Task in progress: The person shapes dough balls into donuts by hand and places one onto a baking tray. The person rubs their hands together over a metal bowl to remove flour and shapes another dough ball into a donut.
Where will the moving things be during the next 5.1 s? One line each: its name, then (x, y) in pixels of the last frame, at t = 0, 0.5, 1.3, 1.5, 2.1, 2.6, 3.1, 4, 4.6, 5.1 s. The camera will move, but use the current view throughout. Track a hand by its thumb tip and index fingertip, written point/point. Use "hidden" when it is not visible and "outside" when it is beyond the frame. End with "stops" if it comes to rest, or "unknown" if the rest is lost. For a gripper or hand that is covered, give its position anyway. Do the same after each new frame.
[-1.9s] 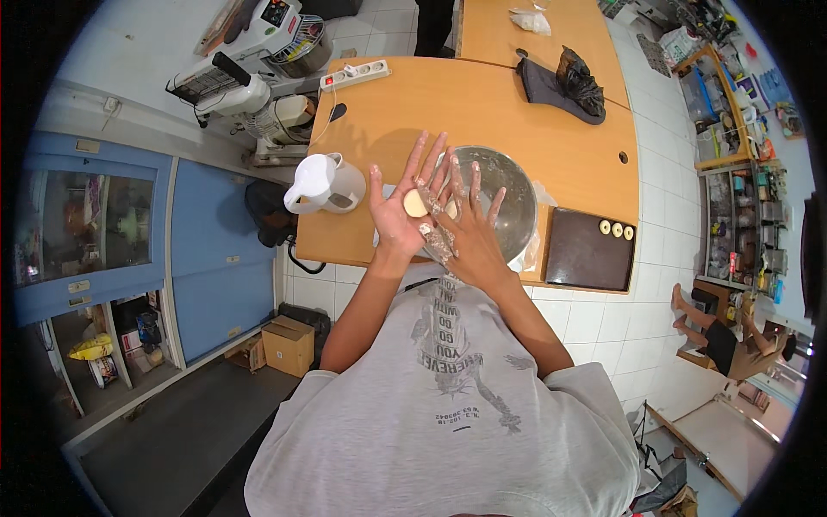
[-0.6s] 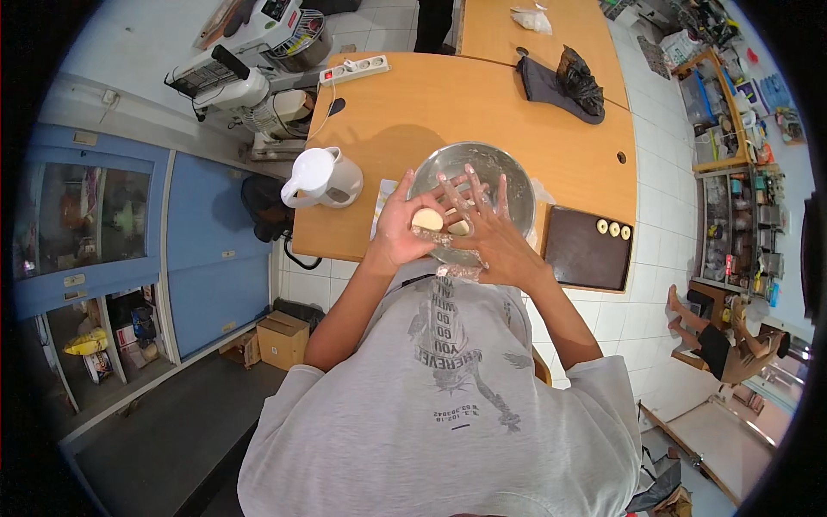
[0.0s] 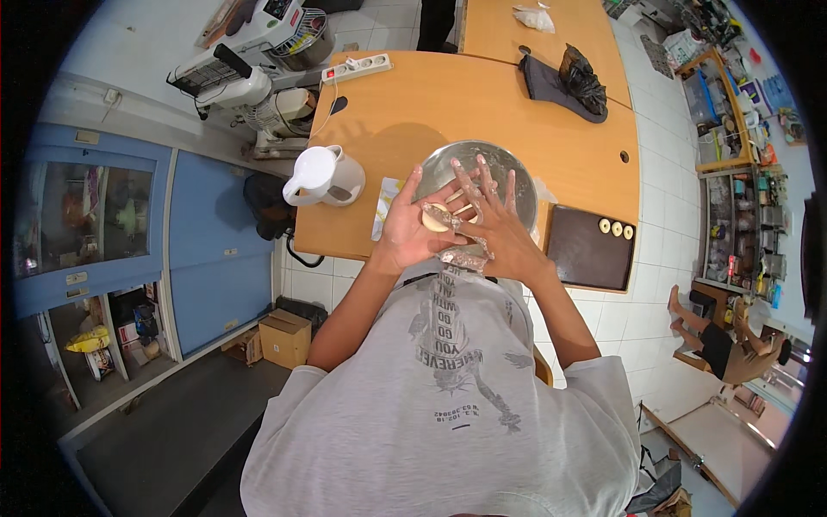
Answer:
small round piece of pale dough: (435, 217) (435, 226) (450, 209) stops
left hand: (417, 166)/(474, 175) (408, 167)/(461, 174) (437, 211)/(439, 199) (436, 207)/(437, 194) (441, 212)/(442, 194) (447, 214)/(446, 194) (450, 213)/(450, 197) (444, 208)/(446, 198) (443, 208)/(443, 198) (432, 197)/(442, 194)
right hand: (449, 261)/(440, 222) (445, 241)/(440, 213) (453, 212)/(454, 199) (453, 212)/(454, 199) (452, 209)/(454, 198) (455, 211)/(455, 201) (458, 209)/(459, 198) (450, 214)/(451, 200) (448, 212)/(453, 196) (456, 210)/(457, 196)

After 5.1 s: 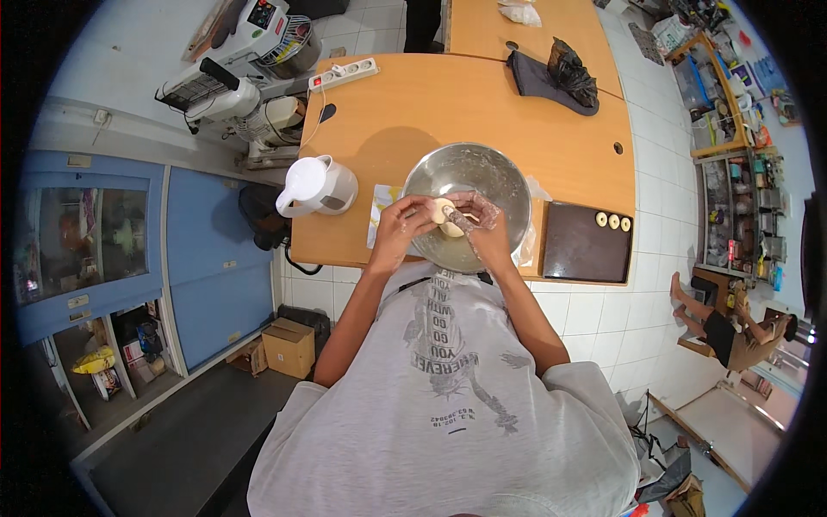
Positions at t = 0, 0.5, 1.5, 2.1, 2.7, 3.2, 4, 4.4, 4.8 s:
small round piece of pale dough: (442, 211) (420, 217) (416, 209) (417, 221) (418, 233) (421, 232) (416, 231) (409, 226) (417, 228)
left hand: (424, 203)/(434, 199) (380, 169)/(441, 150) (371, 172)/(429, 145) (371, 171)/(429, 143) (401, 174)/(465, 175) (402, 173)/(467, 173) (389, 176)/(450, 165) (361, 171)/(427, 147) (365, 174)/(421, 155)
right hand: (448, 215)/(449, 200) (440, 226)/(438, 195) (414, 253)/(415, 205) (411, 254)/(410, 210) (440, 286)/(426, 238) (438, 291)/(427, 246) (437, 287)/(424, 244) (446, 227)/(447, 192) (424, 241)/(424, 213)

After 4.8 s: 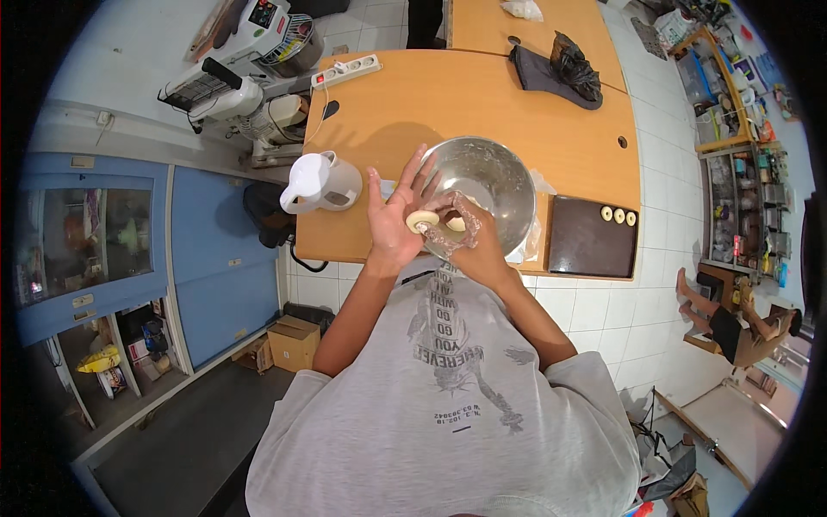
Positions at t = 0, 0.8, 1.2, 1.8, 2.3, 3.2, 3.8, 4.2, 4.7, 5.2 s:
small round piece of pale dough: (421, 222) (445, 202) (448, 207) (437, 210) (430, 202) (448, 206) (457, 208) (472, 206) (502, 202) (526, 197)
left hand: (368, 168)/(425, 149) (436, 207)/(435, 189) (439, 213)/(438, 196) (426, 215)/(426, 194) (422, 213)/(420, 186) (436, 211)/(439, 189) (446, 206)/(451, 183) (460, 208)/(463, 187) (494, 208)/(494, 186) (518, 204)/(514, 180)
right hand: (428, 236)/(428, 207) (447, 207)/(454, 189) (448, 212)/(455, 193) (436, 215)/(441, 196) (429, 207)/(440, 186) (443, 210)/(461, 187) (455, 214)/(468, 196) (471, 210)/(485, 193) (500, 207)/(511, 187) (524, 201)/(532, 178)

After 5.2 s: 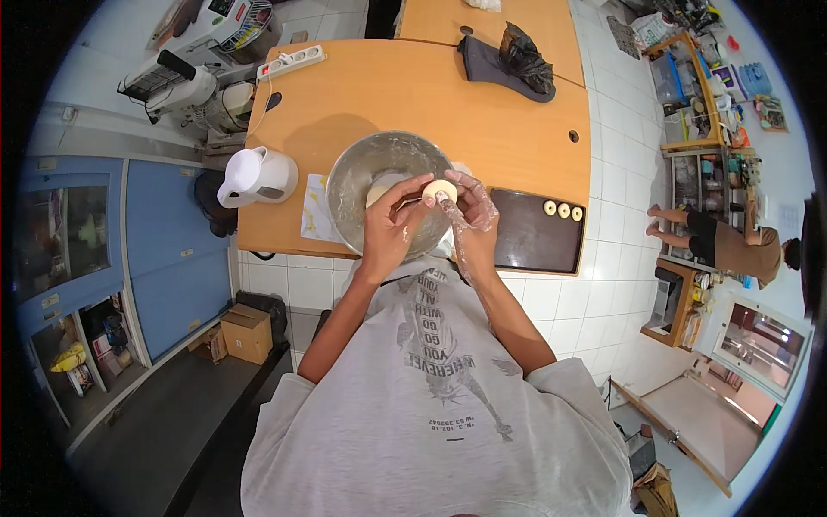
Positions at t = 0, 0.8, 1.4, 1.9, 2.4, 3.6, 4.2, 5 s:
small round piece of pale dough: (441, 194) (408, 197) (395, 198) stops
left hand: (430, 201)/(429, 177) (389, 198)/(390, 180) (383, 207)/(382, 184) (384, 206)/(383, 184) (381, 202)/(378, 181) (378, 201)/(377, 185) (384, 206)/(381, 188) (390, 214)/(385, 189)
right hand: (438, 198)/(449, 174) (406, 202)/(411, 183) (397, 202)/(402, 181) (395, 202)/(403, 175) (392, 202)/(397, 174) (392, 202)/(396, 183) (393, 205)/(398, 178) (395, 210)/(402, 173)

